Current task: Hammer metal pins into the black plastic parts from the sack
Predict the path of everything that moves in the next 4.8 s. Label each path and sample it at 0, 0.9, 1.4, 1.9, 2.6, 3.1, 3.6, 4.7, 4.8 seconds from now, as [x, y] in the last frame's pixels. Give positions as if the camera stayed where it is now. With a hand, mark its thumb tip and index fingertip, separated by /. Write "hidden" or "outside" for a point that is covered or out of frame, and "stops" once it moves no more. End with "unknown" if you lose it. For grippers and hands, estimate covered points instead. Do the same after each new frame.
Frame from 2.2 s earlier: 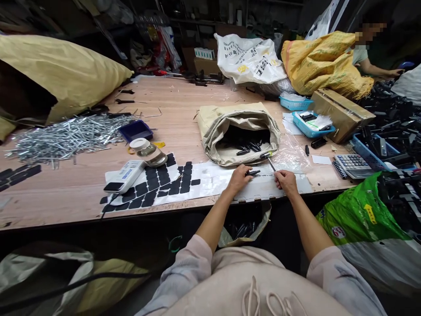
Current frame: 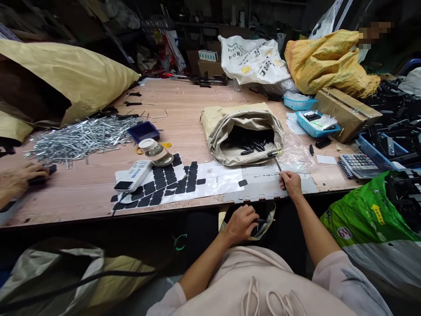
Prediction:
small hammer with yellow-tipped head: [279, 167] [279, 164] [274, 176] [272, 176] [280, 167] [279, 167] [279, 165] [278, 174] [272, 176]
black plastic part: hidden [259, 169] [257, 175] [259, 176] [260, 183] hidden hidden hidden hidden
left hand: [258, 223]/[259, 221] [257, 169]/[258, 167] [258, 178]/[258, 174] [258, 178]/[258, 175] [260, 186]/[261, 183] [256, 207]/[257, 208] [246, 147]/[246, 144] [255, 177]/[256, 173] [255, 177]/[256, 173]
right hand: [280, 172]/[279, 176] [280, 171]/[279, 176] [279, 184]/[278, 184] [277, 185]/[275, 183] [282, 173]/[282, 177] [281, 173]/[280, 178] [281, 173]/[280, 177] [280, 180]/[279, 181] [278, 183]/[277, 183]

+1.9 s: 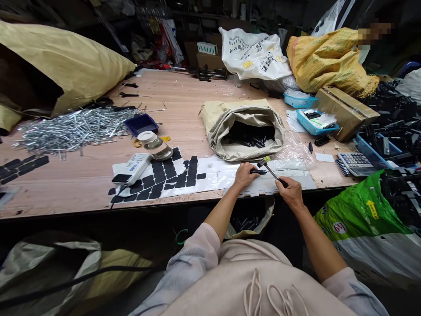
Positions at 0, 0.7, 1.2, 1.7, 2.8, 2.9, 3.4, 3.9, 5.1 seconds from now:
small hammer with yellow-tipped head: [272, 172] [280, 164] [279, 163] [279, 162] [278, 170] [272, 172] [269, 174] [282, 166] [280, 167]
left hand: [258, 174]/[258, 171] [260, 182]/[261, 179] [256, 202]/[257, 204] [247, 143]/[247, 140] [255, 174]/[256, 169] [254, 173]/[256, 169] [255, 173]/[256, 170] [256, 174]/[256, 171] [241, 146]/[242, 144]
right hand: [277, 181]/[275, 180] [282, 169]/[281, 174] [281, 170]/[280, 174] [281, 169]/[280, 174] [280, 176]/[278, 177] [278, 179]/[277, 179] [274, 182]/[272, 180] [281, 174]/[278, 176] [282, 174]/[279, 178]

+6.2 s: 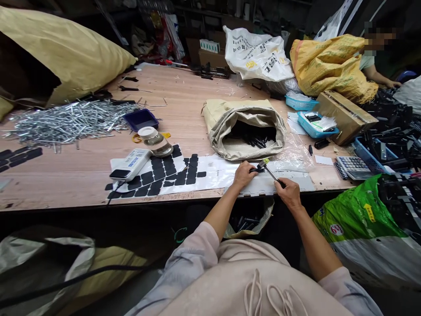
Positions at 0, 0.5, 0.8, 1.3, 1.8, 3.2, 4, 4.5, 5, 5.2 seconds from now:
small hammer with yellow-tipped head: [271, 174] [275, 165] [279, 163] [278, 163] [277, 162] [271, 171] [276, 164] stops
black plastic part: hidden hidden hidden hidden hidden [255, 168] [257, 181] hidden hidden hidden
left hand: [256, 172]/[256, 170] [256, 172]/[256, 170] [257, 174]/[257, 171] [257, 206]/[257, 202] [237, 140]/[237, 140] [256, 169]/[256, 167] [256, 184]/[257, 180] [249, 153]/[252, 151] [246, 147]/[249, 146] [254, 158]/[255, 154]
right hand: [276, 181]/[274, 181] [277, 172]/[277, 172] [281, 169]/[279, 173] [279, 169]/[278, 173] [279, 168]/[277, 174] [275, 178]/[273, 176] [277, 170]/[277, 173] stops

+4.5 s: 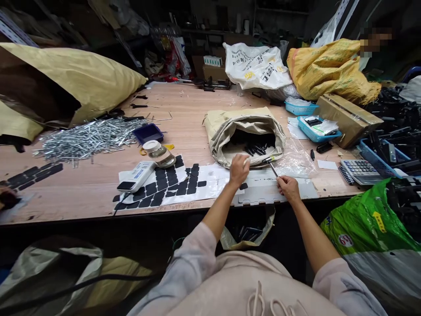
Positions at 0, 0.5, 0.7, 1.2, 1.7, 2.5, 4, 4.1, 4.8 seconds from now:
small hammer with yellow-tipped head: [274, 171] [274, 171] [275, 171] [274, 173] [272, 180] [268, 179] [279, 170] stops
black plastic part: hidden hidden [255, 162] [257, 177] [257, 176] [255, 175] hidden hidden hidden
left hand: [248, 161]/[251, 158] [246, 155]/[249, 153] [253, 166]/[255, 161] [256, 179]/[256, 176] [256, 178]/[258, 175] [257, 178]/[256, 176] [256, 151]/[257, 148] [256, 148]/[259, 145] [262, 179]/[264, 167]
right hand: [276, 177]/[276, 181] [276, 177]/[276, 182] [277, 177]/[277, 181] [277, 179]/[275, 181] [278, 188]/[277, 187] [273, 186]/[272, 184] [281, 176]/[280, 180] stops

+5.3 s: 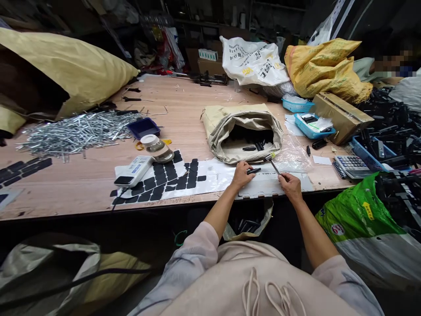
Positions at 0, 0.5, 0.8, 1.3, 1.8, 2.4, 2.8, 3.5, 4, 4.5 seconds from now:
small hammer with yellow-tipped head: [275, 168] [270, 175] [264, 174] [260, 175] [276, 174] [277, 180] [278, 188] [270, 185] [266, 182] [270, 188]
black plastic part: hidden hidden hidden hidden hidden hidden [249, 142] [254, 176] stops
left hand: [254, 174]/[253, 169] [254, 173]/[252, 160] [254, 173]/[253, 161] [254, 174]/[252, 159] [256, 176]/[257, 173] [250, 154]/[252, 149] [249, 146]/[249, 144] [255, 178]/[255, 175] stops
right hand: [279, 174]/[278, 175] [274, 184]/[272, 172] [270, 185]/[266, 173] [263, 186]/[260, 174] [274, 183]/[275, 181] [272, 192]/[275, 184] [277, 200]/[281, 194] [273, 199]/[268, 201] [268, 198]/[264, 197] [271, 201]/[267, 203]

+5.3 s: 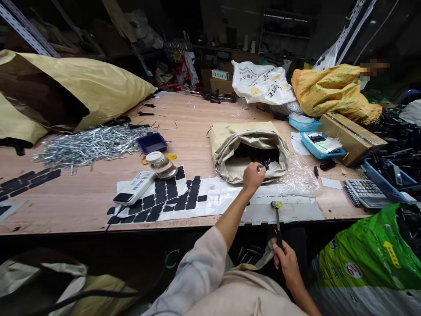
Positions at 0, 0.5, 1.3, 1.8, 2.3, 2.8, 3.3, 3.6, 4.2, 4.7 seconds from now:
small hammer with yellow-tipped head: [278, 221] [279, 220] [275, 211] [268, 213] [287, 214] [287, 215] [286, 215] [286, 215] [287, 215] [278, 211]
black plastic part: hidden [261, 158] [261, 197] [258, 196] [262, 197] hidden hidden hidden hidden hidden
black plastic part: hidden hidden hidden hidden hidden hidden hidden [267, 159] [263, 198] [262, 197]
left hand: [263, 170]/[264, 171] [262, 164]/[260, 163] [260, 199]/[261, 195] [261, 199]/[262, 196] [260, 200]/[260, 196] [259, 241]/[263, 231] [271, 164]/[266, 164] [266, 163]/[264, 161] [261, 200]/[261, 197] [262, 200]/[262, 197]
right hand: [273, 242]/[271, 246] [276, 243]/[271, 243] [279, 235]/[274, 238] [272, 233]/[269, 238] [288, 238]/[282, 244] [288, 237]/[281, 244] [287, 237]/[281, 244] [288, 237]/[281, 244] [289, 238]/[282, 244] [279, 234]/[276, 241]

